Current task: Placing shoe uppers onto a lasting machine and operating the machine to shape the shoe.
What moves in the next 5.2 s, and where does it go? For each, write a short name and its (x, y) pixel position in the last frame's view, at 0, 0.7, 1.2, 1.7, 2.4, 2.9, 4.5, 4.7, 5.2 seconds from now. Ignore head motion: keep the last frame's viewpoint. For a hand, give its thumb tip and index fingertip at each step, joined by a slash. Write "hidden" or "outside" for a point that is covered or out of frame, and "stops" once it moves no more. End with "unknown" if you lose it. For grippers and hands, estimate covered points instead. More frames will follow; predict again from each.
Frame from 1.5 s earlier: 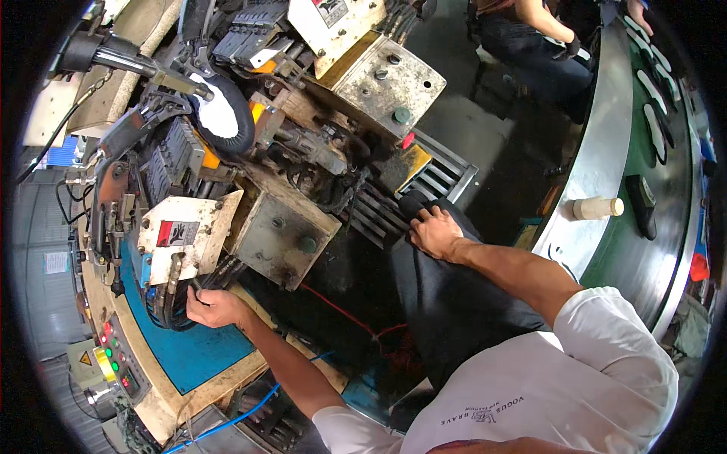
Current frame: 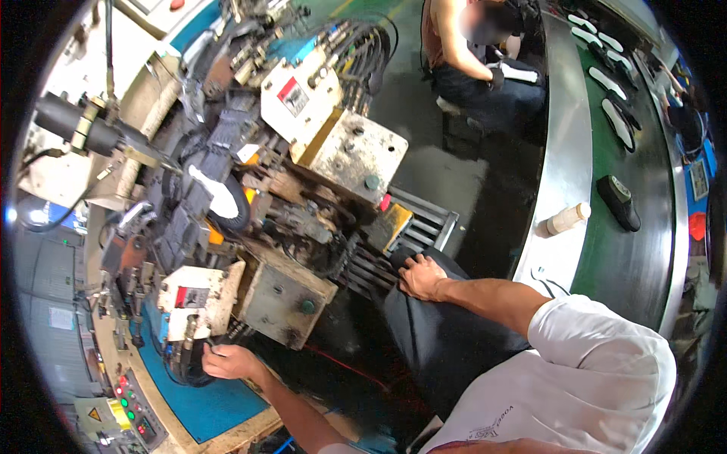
black shoe on a last with white insole: (219, 196) (219, 196) (219, 196) (279, 231) outside outside hidden hidden hidden
left hand: (211, 348)/(205, 345) (215, 344)/(209, 342) (244, 278)/(243, 269) (256, 235)/(269, 220) (359, 452)/outside outside (350, 431)/(348, 431) (381, 355)/(374, 348) (446, 311)/(443, 308)
right hand: (403, 285)/(406, 276) (403, 284)/(403, 274) (405, 283)/(406, 272) (410, 277)/(414, 269) (412, 264)/(411, 253) (407, 268)/(405, 256) (415, 269)/(402, 252) (436, 270)/(424, 248) (520, 278)/(516, 271)

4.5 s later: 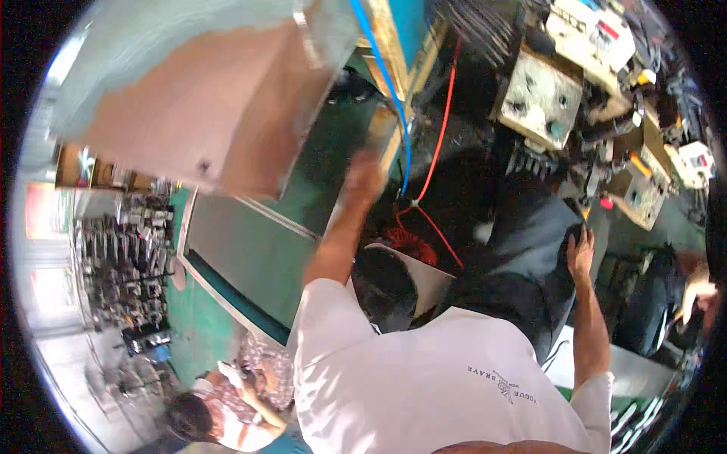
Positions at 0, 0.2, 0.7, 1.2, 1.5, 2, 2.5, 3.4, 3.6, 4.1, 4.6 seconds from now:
black shoe upper on a green last: (559, 415) (559, 415) (559, 415) (559, 415) (559, 415) (550, 412) (524, 403) (552, 296) (553, 298) (601, 302) (585, 302)
left hand: (368, 169)/(367, 167) (517, 204)/(524, 197) (549, 264)/(549, 261) (539, 246)/(546, 247) (534, 246)/(541, 248) (536, 245)/(538, 245) (567, 299)/(577, 299) (586, 241)/(581, 237) (583, 245)/(584, 243) (598, 323)/(624, 286) (576, 322)/(610, 303)
right hand: (569, 230)/(581, 218) (570, 251)/(585, 238) (564, 329)/(563, 324) (477, 418)/(472, 418) (495, 430)/(493, 441) (544, 411)/(547, 419) (522, 404)/(513, 403) (544, 309)/(553, 290) (543, 311)/(552, 291) (557, 294)/(603, 287) (542, 292)/(589, 287)

